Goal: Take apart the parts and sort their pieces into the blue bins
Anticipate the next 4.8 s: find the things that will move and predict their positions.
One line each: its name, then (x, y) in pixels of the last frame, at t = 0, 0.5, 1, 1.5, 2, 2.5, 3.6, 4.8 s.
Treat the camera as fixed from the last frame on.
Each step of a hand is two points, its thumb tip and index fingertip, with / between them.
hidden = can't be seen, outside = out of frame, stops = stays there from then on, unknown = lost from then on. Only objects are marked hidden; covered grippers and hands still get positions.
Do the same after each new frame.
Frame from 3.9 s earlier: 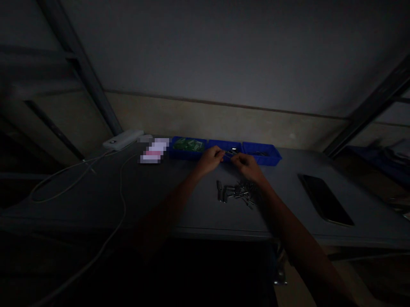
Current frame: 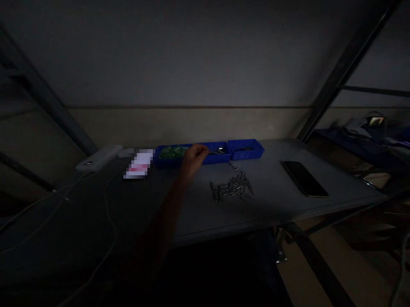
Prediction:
metal sleeve and pin part: (212, 186) (212, 186) (212, 186) (212, 186) (212, 186) (212, 186) (207, 175) hidden
left hand: (209, 151)/(208, 150) (209, 151)/(208, 151) (211, 151)/(211, 150) (212, 151)/(211, 150) (212, 154)/(212, 156) (212, 182)/(218, 179) (202, 171)/(205, 177) (213, 187)/(214, 182)

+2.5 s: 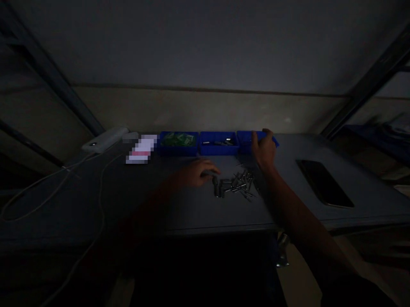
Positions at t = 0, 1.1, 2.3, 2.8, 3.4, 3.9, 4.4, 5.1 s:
metal sleeve and pin part: (215, 181) (210, 168) hidden hidden hidden hidden hidden hidden
metal sleeve and pin part: hidden hidden (217, 182) (217, 182) (217, 185) (211, 170) stops
left hand: (214, 176)/(221, 173) (204, 163)/(206, 170) (214, 182)/(216, 177) (214, 180)/(216, 177) (215, 188)/(217, 187) (209, 172)/(209, 170) (209, 168)/(209, 173) (208, 168)/(208, 173)
right hand: (251, 132)/(259, 131) (209, 167)/(206, 167) unknown

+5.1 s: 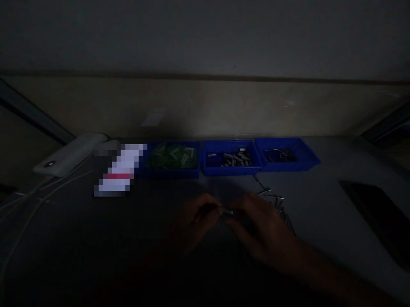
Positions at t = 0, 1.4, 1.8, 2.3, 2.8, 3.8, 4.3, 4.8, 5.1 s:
metal sleeve and pin part: (227, 211) (238, 162) hidden hidden hidden hidden hidden hidden hidden
metal sleeve and pin part: hidden hidden (227, 220) (224, 219) (226, 215) (224, 219) (225, 215) (225, 217) (223, 209)
left hand: (220, 210)/(219, 216) (240, 276)/(258, 261) (225, 224)/(226, 222) (221, 221)/(219, 221) (220, 219)/(223, 218) (217, 222)/(221, 214) (215, 220)/(222, 216) (218, 219)/(225, 217) (218, 218)/(223, 207)
right hand: (231, 222)/(227, 215) (241, 171)/(240, 159) (233, 204)/(230, 193) (230, 221)/(226, 221) (235, 222)/(229, 213) (232, 223)/(226, 224) (230, 224)/(225, 218) (233, 221)/(223, 217) (232, 213)/(226, 210)

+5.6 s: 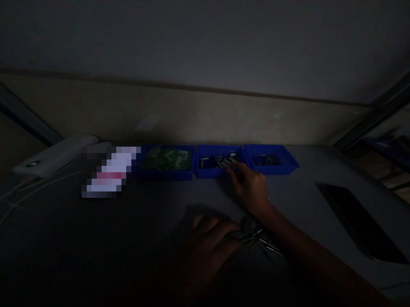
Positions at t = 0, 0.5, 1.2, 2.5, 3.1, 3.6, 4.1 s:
metal sleeve and pin part: hidden (216, 212) (213, 197) (214, 199) (224, 166) hidden hidden
metal sleeve and pin part: hidden hidden hidden hidden hidden (214, 208) (203, 188)
left hand: (235, 258)/(245, 245) (212, 214)/(215, 215) (210, 202)/(212, 197) (210, 202)/(209, 199) (229, 222)/(222, 212) (210, 210)/(213, 207) (204, 194)/(203, 185)
right hand: (228, 171)/(228, 167) (225, 188)/(221, 181) (219, 202)/(214, 198) (218, 204)/(214, 203) (226, 163)/(226, 161) (218, 174)/(216, 168) (209, 191)/(208, 194)

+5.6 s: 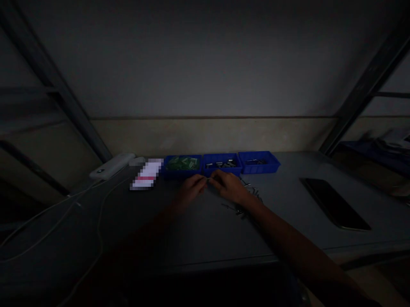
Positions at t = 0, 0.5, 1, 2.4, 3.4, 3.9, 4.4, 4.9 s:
metal sleeve and pin part: (209, 180) (210, 180) (210, 178) (210, 179) (211, 179) (227, 165) hidden hidden
metal sleeve and pin part: hidden hidden hidden hidden hidden hidden (240, 201) (220, 182)
left hand: (207, 179)/(207, 184) (210, 179)/(210, 180) (209, 181)/(209, 181) (207, 182)/(207, 178) (207, 179)/(206, 187) (212, 186)/(212, 184) (240, 205)/(240, 203) (219, 185)/(220, 184)
right hand: (210, 181)/(209, 179) (212, 180)/(212, 183) (212, 174)/(212, 180) (210, 179)/(214, 188) (212, 179)/(213, 182) (226, 164)/(228, 171) (256, 155)/(258, 156) (221, 172)/(223, 178)

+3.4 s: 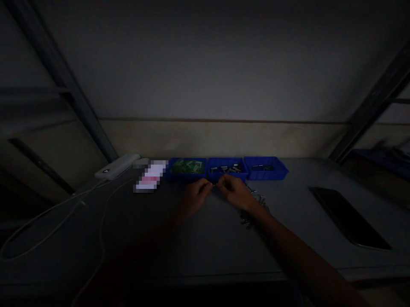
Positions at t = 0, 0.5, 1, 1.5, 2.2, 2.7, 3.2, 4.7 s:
metal sleeve and pin part: (217, 184) (233, 170) hidden hidden hidden hidden hidden hidden
metal sleeve and pin part: hidden hidden (246, 209) (226, 187) (217, 194) (219, 203) (219, 203) (220, 185)
left hand: (212, 184)/(211, 192) (217, 192)/(217, 190) (246, 213)/(245, 211) (224, 191)/(225, 189) (219, 198)/(222, 195) (218, 184)/(218, 190) (218, 179)/(218, 188) (219, 189)/(220, 187)
right hand: (217, 184)/(218, 187) (232, 169)/(234, 177) (263, 161)/(266, 162) (227, 177)/(228, 183) (229, 191)/(229, 190) (222, 189)/(223, 189) (226, 181)/(229, 186) (219, 182)/(221, 193)

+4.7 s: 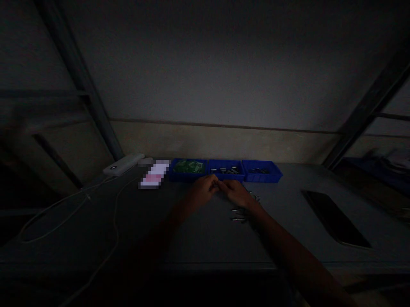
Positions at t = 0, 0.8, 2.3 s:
metal sleeve and pin part: (219, 185) (218, 181) (239, 171)
left hand: (218, 188)/(219, 187) (217, 180)/(217, 183) (230, 202)/(228, 199)
right hand: (218, 181)/(220, 192) (219, 180)/(219, 184) (238, 171)/(239, 171)

